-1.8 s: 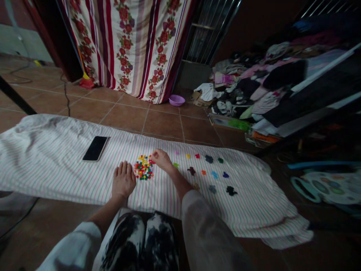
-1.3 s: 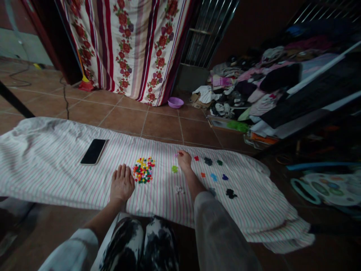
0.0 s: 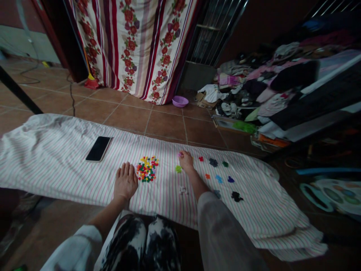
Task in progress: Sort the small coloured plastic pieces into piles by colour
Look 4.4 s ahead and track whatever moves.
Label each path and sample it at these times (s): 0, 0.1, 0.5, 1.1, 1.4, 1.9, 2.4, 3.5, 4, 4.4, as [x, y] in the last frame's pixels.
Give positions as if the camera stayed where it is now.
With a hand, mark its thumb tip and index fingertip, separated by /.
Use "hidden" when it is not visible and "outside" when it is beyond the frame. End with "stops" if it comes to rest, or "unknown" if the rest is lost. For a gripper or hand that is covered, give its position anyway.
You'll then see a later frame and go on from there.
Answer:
small pink plastic piece: hidden hidden hidden hidden hidden [144, 158] [181, 156] [180, 156] hidden hidden
right hand: [181, 157]/[178, 153] [181, 157]/[178, 153] [180, 157]/[178, 151] [137, 165]/[137, 167] [135, 165]/[135, 165] [146, 160]/[144, 160] [182, 157]/[181, 155] [181, 159]/[177, 155] [156, 169]/[153, 169] [154, 168]/[151, 168]

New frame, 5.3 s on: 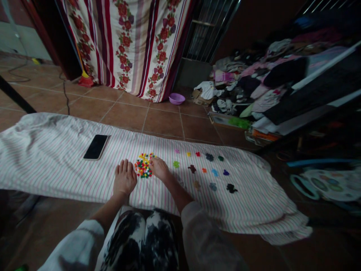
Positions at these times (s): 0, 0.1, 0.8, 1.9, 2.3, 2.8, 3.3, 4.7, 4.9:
small pink plastic piece: [150, 163] [150, 162] [180, 149] [178, 151] hidden hidden hidden hidden hidden
small pink plastic piece: hidden hidden hidden hidden hidden [150, 164] [151, 164] [180, 150] [180, 150]
right hand: [151, 165]/[149, 165] [152, 165]/[150, 165] [180, 151]/[177, 149] [180, 153]/[176, 148] [156, 166]/[151, 166] [152, 167]/[149, 167] [152, 166]/[150, 167] [182, 151]/[178, 148] [181, 152]/[176, 149]

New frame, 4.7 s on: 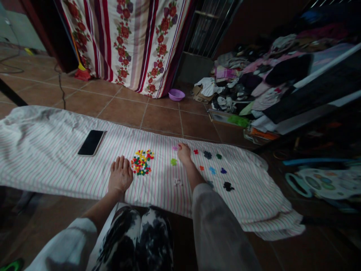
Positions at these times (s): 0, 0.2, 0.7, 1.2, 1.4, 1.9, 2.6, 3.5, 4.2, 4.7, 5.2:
small pink plastic piece: hidden hidden hidden hidden hidden hidden hidden [159, 155] [171, 151] [178, 149] [178, 149]
right hand: [180, 148]/[176, 145] [179, 149]/[174, 145] [179, 150]/[175, 145] [153, 160]/[150, 159] [145, 168]/[141, 168] [142, 168]/[140, 168] [142, 166]/[139, 166] [157, 156]/[157, 156] unknown

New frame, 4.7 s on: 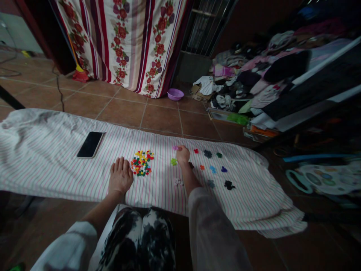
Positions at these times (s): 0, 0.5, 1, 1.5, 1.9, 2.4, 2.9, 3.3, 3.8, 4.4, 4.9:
right hand: [177, 147]/[178, 146] [180, 151]/[177, 147] [170, 152]/[165, 149] [147, 169]/[140, 166] [143, 168]/[136, 165] [147, 168]/[140, 165] [154, 174]/[146, 168] [151, 173]/[144, 168] [149, 173]/[141, 167] [147, 169]/[146, 163] [141, 166]/[140, 160]

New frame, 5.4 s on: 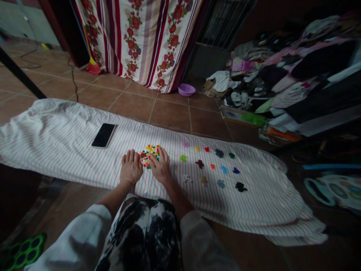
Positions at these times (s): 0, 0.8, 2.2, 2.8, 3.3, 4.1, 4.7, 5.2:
left hand: [140, 162]/[138, 154] [140, 161]/[138, 154] [140, 161]/[138, 154] [140, 161]/[138, 154] [140, 161]/[138, 154] [140, 162]/[138, 154] [139, 163]/[138, 156] [138, 177]/[134, 165]
right hand: [150, 161]/[150, 155] [151, 155]/[150, 149] [160, 153]/[158, 149] [159, 147]/[158, 148] [159, 147]/[157, 147] [159, 147]/[158, 148] [165, 164]/[162, 162] [180, 187]/[176, 183]

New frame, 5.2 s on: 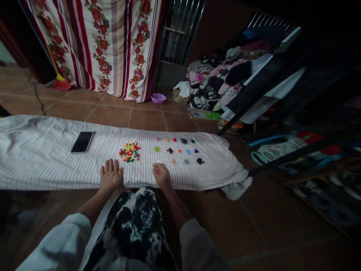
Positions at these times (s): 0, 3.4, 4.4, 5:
right hand: [155, 169]/[152, 167] [174, 165]/[172, 158] [180, 180]/[177, 175] [174, 180]/[170, 177]

